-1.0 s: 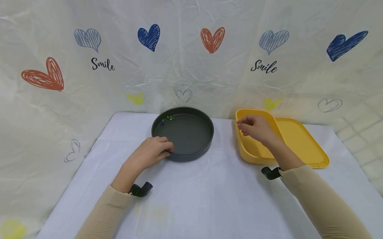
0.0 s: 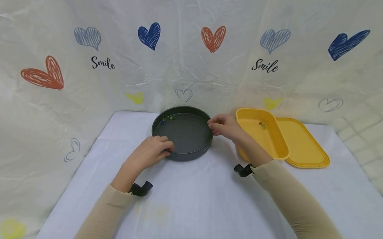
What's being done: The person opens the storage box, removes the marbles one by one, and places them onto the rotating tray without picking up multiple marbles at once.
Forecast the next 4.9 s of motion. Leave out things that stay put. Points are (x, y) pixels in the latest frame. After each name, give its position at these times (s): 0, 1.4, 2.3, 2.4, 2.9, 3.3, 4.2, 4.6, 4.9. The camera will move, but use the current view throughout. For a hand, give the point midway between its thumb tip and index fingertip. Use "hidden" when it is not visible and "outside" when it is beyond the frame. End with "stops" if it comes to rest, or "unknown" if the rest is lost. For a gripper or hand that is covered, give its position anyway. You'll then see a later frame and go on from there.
blue glass marble: (209, 123) (183, 140) (183, 141) hidden hidden hidden hidden hidden hidden
right hand: (214, 124) (189, 142) (189, 142) (189, 141) (211, 121) (229, 109) (253, 119) (257, 122) (262, 128)

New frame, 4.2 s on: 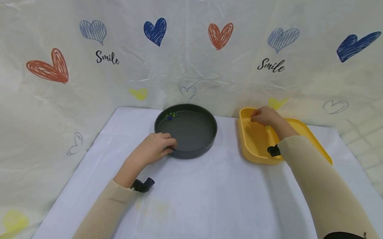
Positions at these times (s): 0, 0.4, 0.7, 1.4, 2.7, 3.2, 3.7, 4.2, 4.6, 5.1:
orange glass marble: hidden hidden hidden hidden (220, 124) (207, 126) (196, 129) (187, 136) (187, 140) (187, 141)
right hand: (257, 119) (261, 122) (266, 128) (263, 135) (226, 124) (213, 127) (202, 130) (193, 138) (192, 141) (192, 141)

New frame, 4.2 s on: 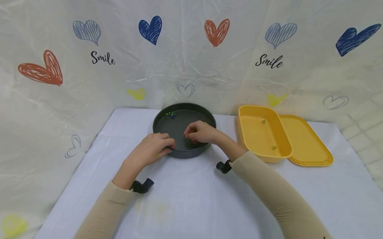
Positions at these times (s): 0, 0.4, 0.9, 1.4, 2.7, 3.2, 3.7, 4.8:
orange glass marble: (186, 135) (185, 139) (185, 140) hidden hidden (166, 117) stops
right hand: (191, 137) (190, 140) (190, 140) (204, 125) (270, 132) (267, 134) (267, 135) (268, 123)

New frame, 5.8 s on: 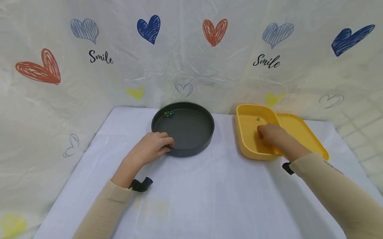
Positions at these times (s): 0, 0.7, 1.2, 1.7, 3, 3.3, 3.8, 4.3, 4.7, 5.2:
yellowish glass marble: hidden (241, 123) (230, 121) (216, 122) (188, 131) (187, 137) hidden hidden hidden hidden
right hand: (268, 137) (246, 125) (236, 122) (222, 123) (194, 131) (192, 138) (192, 140) (213, 126) (249, 125) (265, 137)

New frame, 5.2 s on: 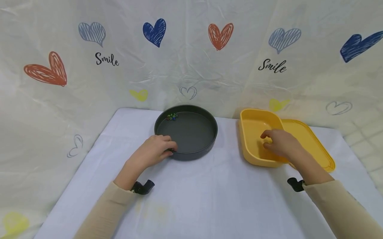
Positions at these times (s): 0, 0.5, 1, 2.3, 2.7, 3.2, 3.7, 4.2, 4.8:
green glass marble: hidden hidden hidden (256, 138) (248, 133) (234, 130) (217, 130) (204, 131) (196, 132)
right hand: (269, 142) (271, 145) (269, 145) (262, 140) (254, 134) (239, 130) (223, 129) (209, 132) (201, 133)

